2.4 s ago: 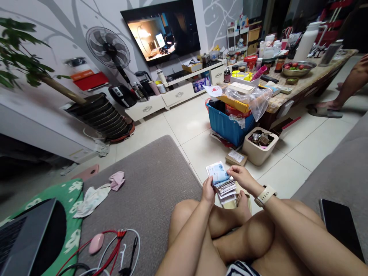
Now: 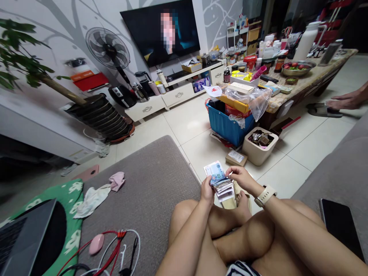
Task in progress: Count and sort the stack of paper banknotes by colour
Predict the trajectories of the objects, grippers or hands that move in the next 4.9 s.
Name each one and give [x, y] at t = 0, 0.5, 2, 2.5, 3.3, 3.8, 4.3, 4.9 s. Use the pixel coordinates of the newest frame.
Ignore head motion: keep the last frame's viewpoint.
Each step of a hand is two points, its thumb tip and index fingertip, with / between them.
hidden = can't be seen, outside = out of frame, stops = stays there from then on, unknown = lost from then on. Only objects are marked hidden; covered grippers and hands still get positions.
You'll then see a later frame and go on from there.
left hand: [212, 175]/[215, 174] [211, 174]/[215, 174] [219, 177]/[218, 181] [214, 175]/[217, 174] [217, 176]/[216, 179] [217, 176]/[218, 177] [213, 174]/[217, 174] [213, 175]/[216, 174]

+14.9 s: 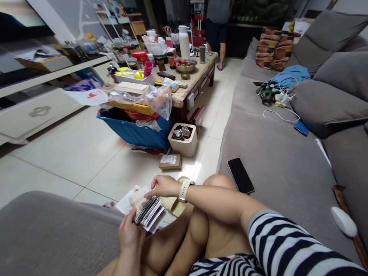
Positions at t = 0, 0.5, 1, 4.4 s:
right hand: [143, 202]/[152, 191] [145, 193]/[151, 192] [139, 198]/[147, 199] [143, 194]/[151, 195]

